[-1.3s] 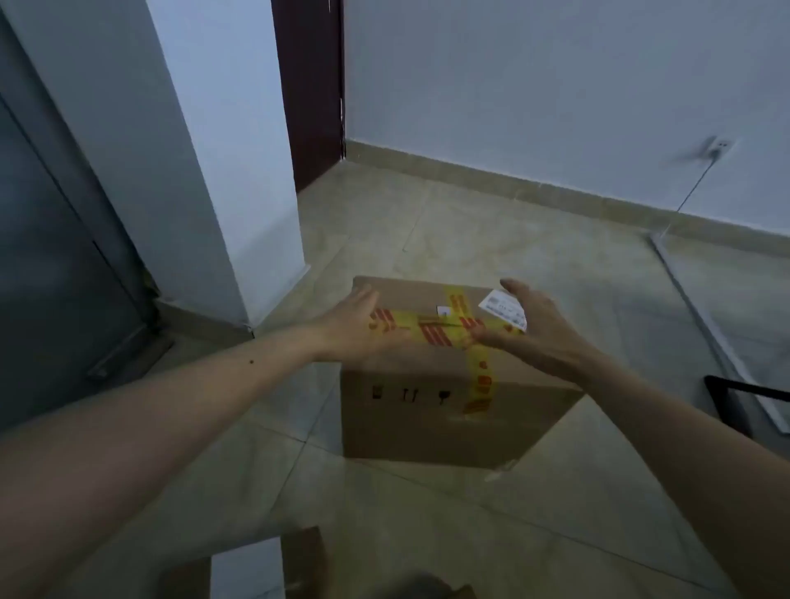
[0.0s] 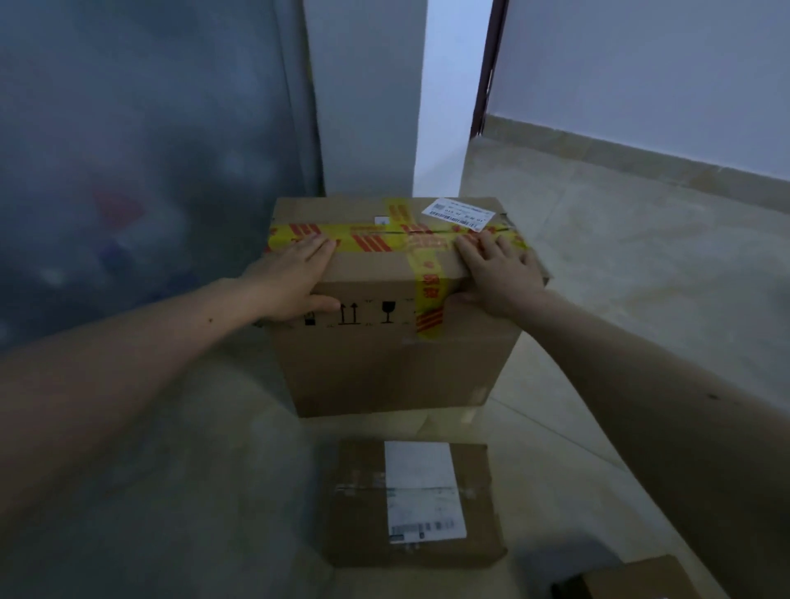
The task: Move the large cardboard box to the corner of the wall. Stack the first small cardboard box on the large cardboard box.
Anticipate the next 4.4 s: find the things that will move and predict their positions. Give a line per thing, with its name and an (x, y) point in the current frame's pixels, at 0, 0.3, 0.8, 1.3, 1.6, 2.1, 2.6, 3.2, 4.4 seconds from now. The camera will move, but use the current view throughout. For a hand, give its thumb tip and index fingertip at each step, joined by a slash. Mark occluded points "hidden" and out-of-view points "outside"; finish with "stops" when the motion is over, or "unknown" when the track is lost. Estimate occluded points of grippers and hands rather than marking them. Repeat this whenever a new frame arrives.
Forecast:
large cardboard box with yellow tape: (395, 303) (304, 295) (273, 266) (296, 250) (298, 276) stops
small cardboard box with long white label and clear tape: (413, 501) (413, 501) (413, 501) (413, 501) (413, 501) (413, 501) (419, 483) (403, 203) (282, 147)
left hand: (343, 302)/(333, 233) (270, 302)/(246, 248) (295, 274)/(248, 216) (330, 247)/(284, 195) (331, 247)/(282, 199) (396, 475)/(387, 384) (379, 536)/(410, 423) (375, 273)/(387, 132) (391, 177)/(360, 112)
right hand: (446, 294)/(461, 235) (372, 265)/(369, 216) (370, 238)/(355, 190) (423, 260)/(412, 223) (436, 306)/(431, 262) (455, 529)/(443, 424) (474, 532)/(447, 422) (472, 262)/(448, 132) (432, 248)/(425, 200)

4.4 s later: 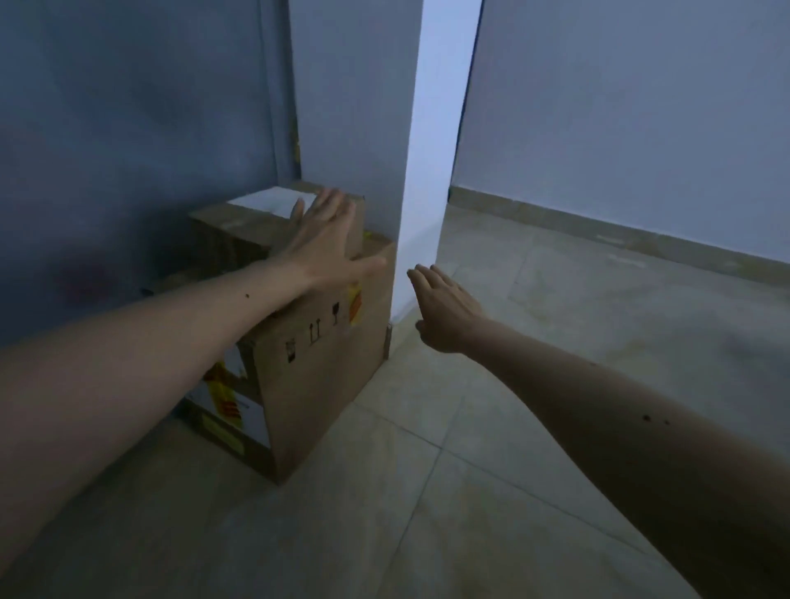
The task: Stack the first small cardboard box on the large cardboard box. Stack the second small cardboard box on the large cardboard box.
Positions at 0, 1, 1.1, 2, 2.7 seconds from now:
small cardboard box with long white label and clear tape: (274, 228) hidden hidden (267, 244) (267, 244)
smaller flat cardboard box with barcode label: hidden outside outside (447, 303) (257, 150)
left hand: (384, 257)/(352, 196) outside outside (410, 368)/(434, 225) (296, 156)/(244, 141)
right hand: (424, 323)/(414, 276) outside outside (485, 375)/(472, 242) (305, 175)/(291, 141)

